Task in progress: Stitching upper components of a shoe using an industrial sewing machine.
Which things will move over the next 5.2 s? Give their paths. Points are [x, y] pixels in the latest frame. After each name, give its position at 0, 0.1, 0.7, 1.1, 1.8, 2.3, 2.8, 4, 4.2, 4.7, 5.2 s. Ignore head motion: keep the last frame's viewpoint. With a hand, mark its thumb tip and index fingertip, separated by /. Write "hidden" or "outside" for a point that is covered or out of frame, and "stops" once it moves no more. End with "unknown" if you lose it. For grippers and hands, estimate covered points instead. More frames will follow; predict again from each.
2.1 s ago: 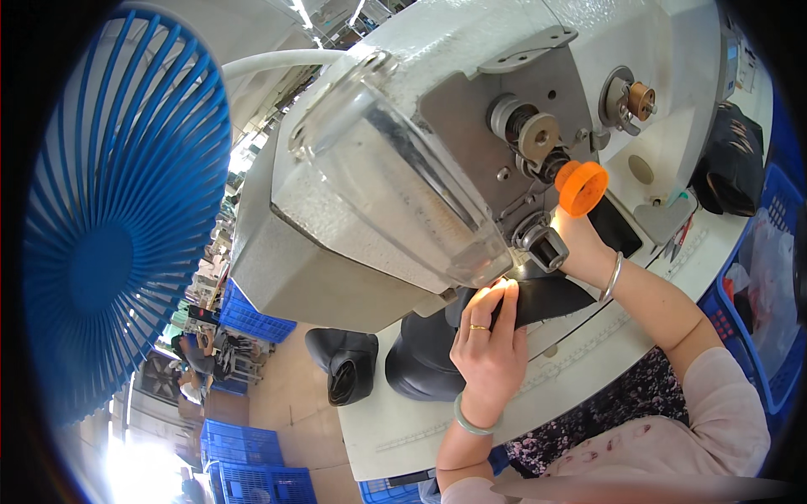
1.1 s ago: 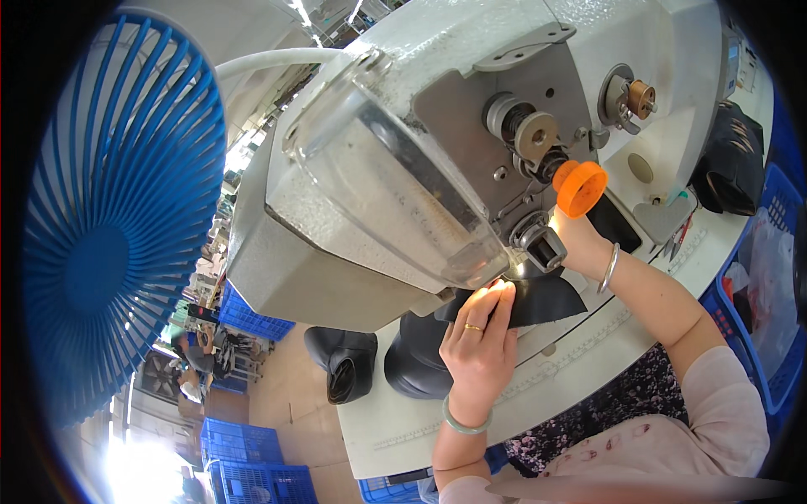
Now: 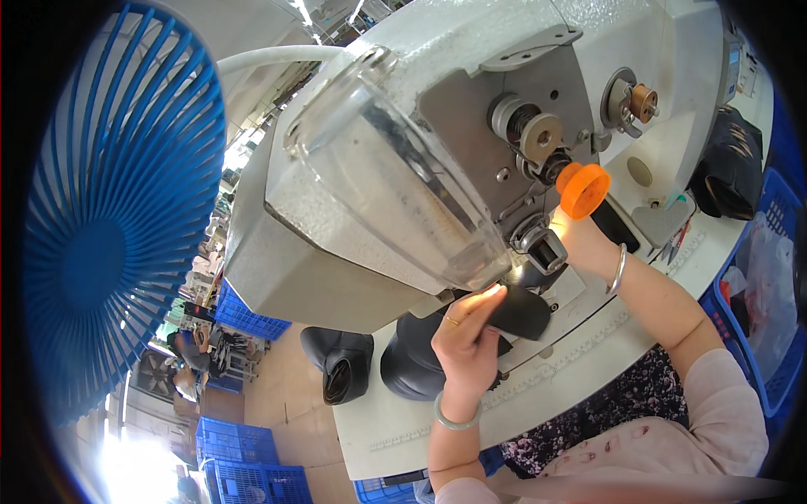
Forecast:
black leather shoe upper: [523, 302] [532, 300] [531, 298] [526, 296] [534, 289] [535, 291] [532, 290] [532, 290] [533, 291] [529, 286] [532, 296]
left hand: [501, 325]/[499, 289] [504, 326]/[510, 292] [496, 325]/[509, 291] [490, 319]/[503, 286] [496, 327]/[505, 290] [493, 326]/[508, 290] [499, 326]/[510, 283] [494, 321]/[504, 291] [491, 321]/[505, 291] [493, 307]/[502, 286] [495, 307]/[499, 290]
right hand: [518, 227]/[541, 226] [518, 231]/[543, 228] [524, 227]/[547, 222] [528, 230]/[547, 216] [537, 261]/[570, 280] [536, 270]/[568, 293] [535, 275]/[563, 299] [533, 275]/[556, 304] [532, 275]/[558, 302] [525, 271]/[550, 300] [527, 269]/[551, 295]

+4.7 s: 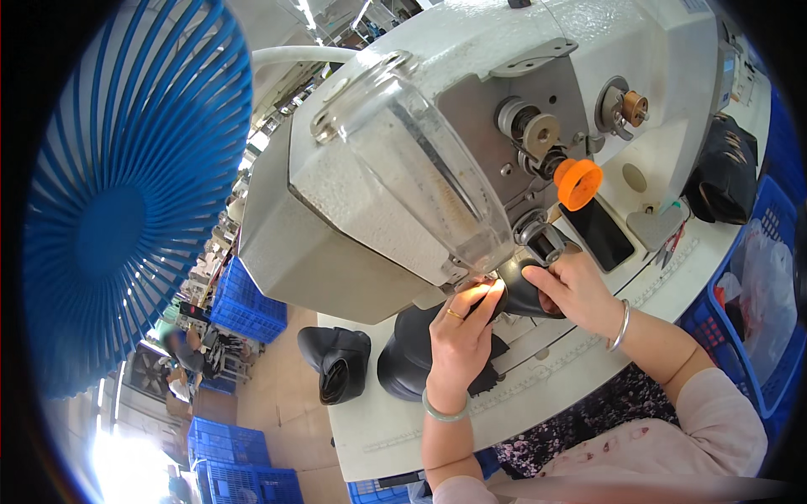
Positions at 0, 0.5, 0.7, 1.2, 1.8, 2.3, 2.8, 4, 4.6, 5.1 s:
black leather shoe upper: [526, 287] [528, 297] [528, 298] [527, 291] [524, 296] [528, 293] [529, 297] [529, 283] [525, 276] [522, 270]
right hand: [522, 272]/[546, 301] [524, 270]/[548, 297] [523, 272]/[545, 297] [520, 277]/[544, 270] [522, 281]/[542, 253] [516, 266]/[531, 239] [518, 276]/[529, 244] [534, 293]/[525, 260] [547, 284]/[520, 268] [542, 270]/[520, 261]

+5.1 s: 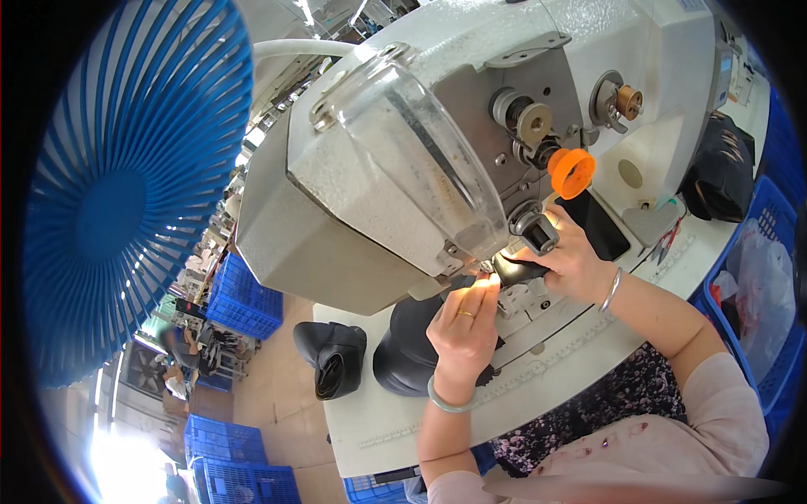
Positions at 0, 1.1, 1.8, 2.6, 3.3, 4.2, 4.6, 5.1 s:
black leather shoe upper: [518, 265] [519, 255] [553, 258] [542, 358] [500, 380] [340, 356] [342, 363] [342, 363]
black leather shoe quarter with eyelets: hidden hidden hidden hidden hidden hidden [705, 198] [563, 350]
left hand: [483, 299]/[495, 281] [470, 291]/[480, 279] [492, 322]/[495, 309] [534, 427]/[524, 373] [528, 448]/[491, 443] [351, 389]/[339, 366] [394, 373]/[379, 364] [552, 366]/[553, 340]
right hand: [538, 265]/[515, 255] [522, 248]/[511, 244] [542, 293]/[556, 251] [590, 387]/[560, 357] [550, 400]/[527, 372] [670, 262]/[667, 251] [706, 222]/[707, 208] [612, 357]/[611, 360]

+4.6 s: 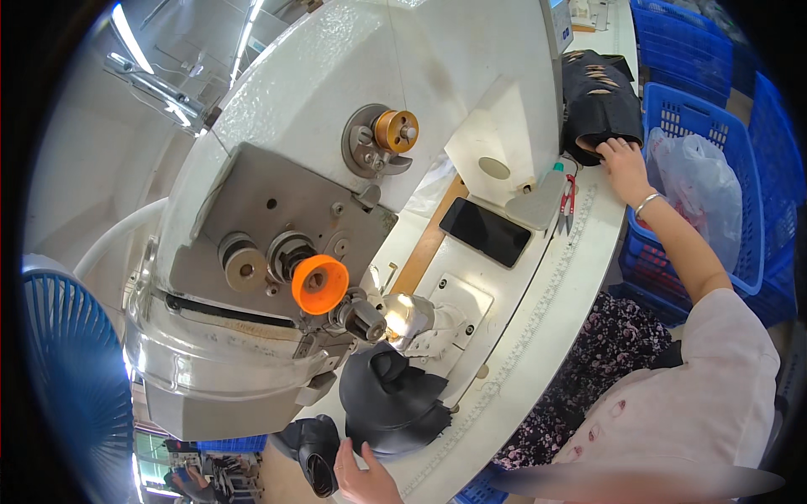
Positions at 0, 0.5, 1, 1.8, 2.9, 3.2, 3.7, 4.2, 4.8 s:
black leather shoe quarter with eyelets: [593, 141] [506, 363] [496, 373] [438, 329] [446, 327] [448, 328] [444, 325] [441, 327] [438, 339]
black leather vamp piece: [388, 403] [388, 403] [388, 403] [404, 389] [450, 381] [452, 381] [449, 379] [451, 379] [465, 412]
left hand: [365, 448]/[348, 444] [502, 383]/[493, 357] [486, 394]/[487, 374] [389, 343]/[370, 337] [429, 370]/[401, 350] [429, 369]/[405, 349] [426, 367]/[402, 346] [422, 368]/[400, 344] [403, 378]/[398, 345]
right hand: [605, 162]/[599, 149] [560, 346]/[560, 349] [506, 345]/[475, 326] [455, 311]/[435, 323] [453, 307]/[428, 314] [454, 305]/[429, 315] [447, 306]/[427, 313] [457, 306]/[428, 309] [434, 342]/[473, 366]

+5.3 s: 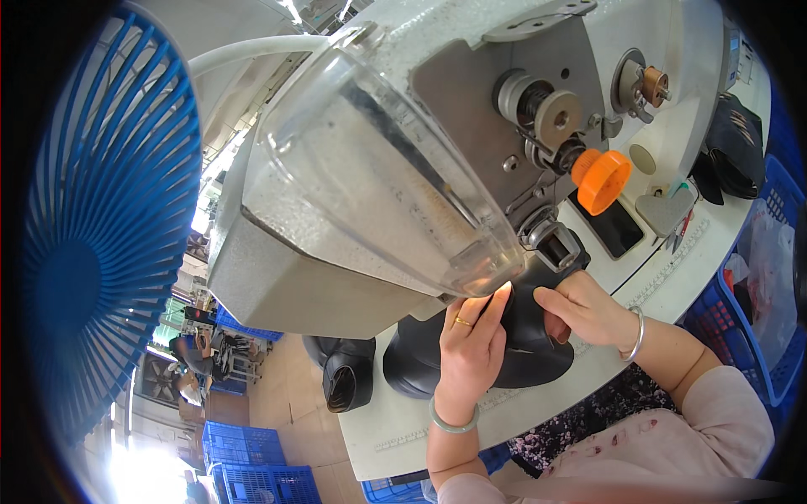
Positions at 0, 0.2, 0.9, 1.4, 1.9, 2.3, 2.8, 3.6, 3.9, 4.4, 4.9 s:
black leather shoe quarter with eyelets: [537, 296] [536, 293] [531, 296] [528, 290] [531, 287] [535, 286] [538, 284] [541, 279] [544, 278] [556, 288] [547, 284]
black leather vamp piece: [523, 357] [524, 353] [530, 352] [530, 346] [535, 339] [545, 345] [553, 341] [547, 347] [548, 342] [558, 352] [564, 328]
left hand: [489, 317]/[504, 286] [487, 314]/[501, 284] [494, 310]/[503, 286] [491, 304]/[500, 279] [500, 306]/[500, 279] [506, 302]/[500, 278] [514, 302]/[500, 278] [546, 327]/[540, 299] [503, 362]/[517, 331] [541, 359]/[536, 346] [474, 318]/[482, 296]
right hand: [534, 291]/[553, 334] [529, 285]/[551, 326] [526, 268]/[553, 309] [522, 266]/[554, 294] [521, 273]/[542, 232] [519, 265]/[534, 225] [519, 259]/[528, 229] [544, 280]/[551, 248] [541, 283]/[552, 252] [541, 272]/[549, 258] [540, 266]/[547, 257]

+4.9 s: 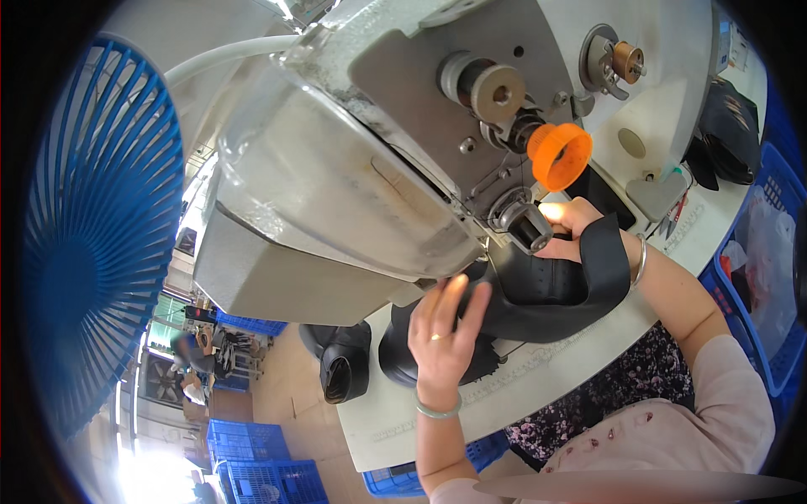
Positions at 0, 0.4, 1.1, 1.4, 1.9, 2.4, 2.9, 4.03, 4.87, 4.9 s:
black leather shoe quarter with eyelets: [536, 271] [542, 269] [542, 262] [541, 256] [540, 253] [534, 244] [558, 246] [559, 249] stops
black leather vamp piece: [555, 315] [543, 325] [548, 324] [559, 311] [559, 307] [557, 299] [555, 319] [513, 300] [537, 316] [537, 316]
left hand: [464, 306]/[470, 284] [505, 310]/[497, 273] [496, 307]/[494, 270] [491, 309]/[495, 271] [485, 314]/[497, 272] [489, 309]/[495, 268] [503, 311]/[495, 280] [482, 298]/[480, 277] [489, 316]/[491, 273] [487, 315]/[490, 272]
right hand: [529, 253]/[536, 243] [529, 256]/[543, 240] [524, 248]/[539, 233] [522, 237]/[531, 231] [518, 235]/[529, 218] [518, 216]/[526, 215] [517, 221]/[527, 214] [522, 220]/[534, 213] [519, 216]/[542, 207] [519, 216]/[542, 207]

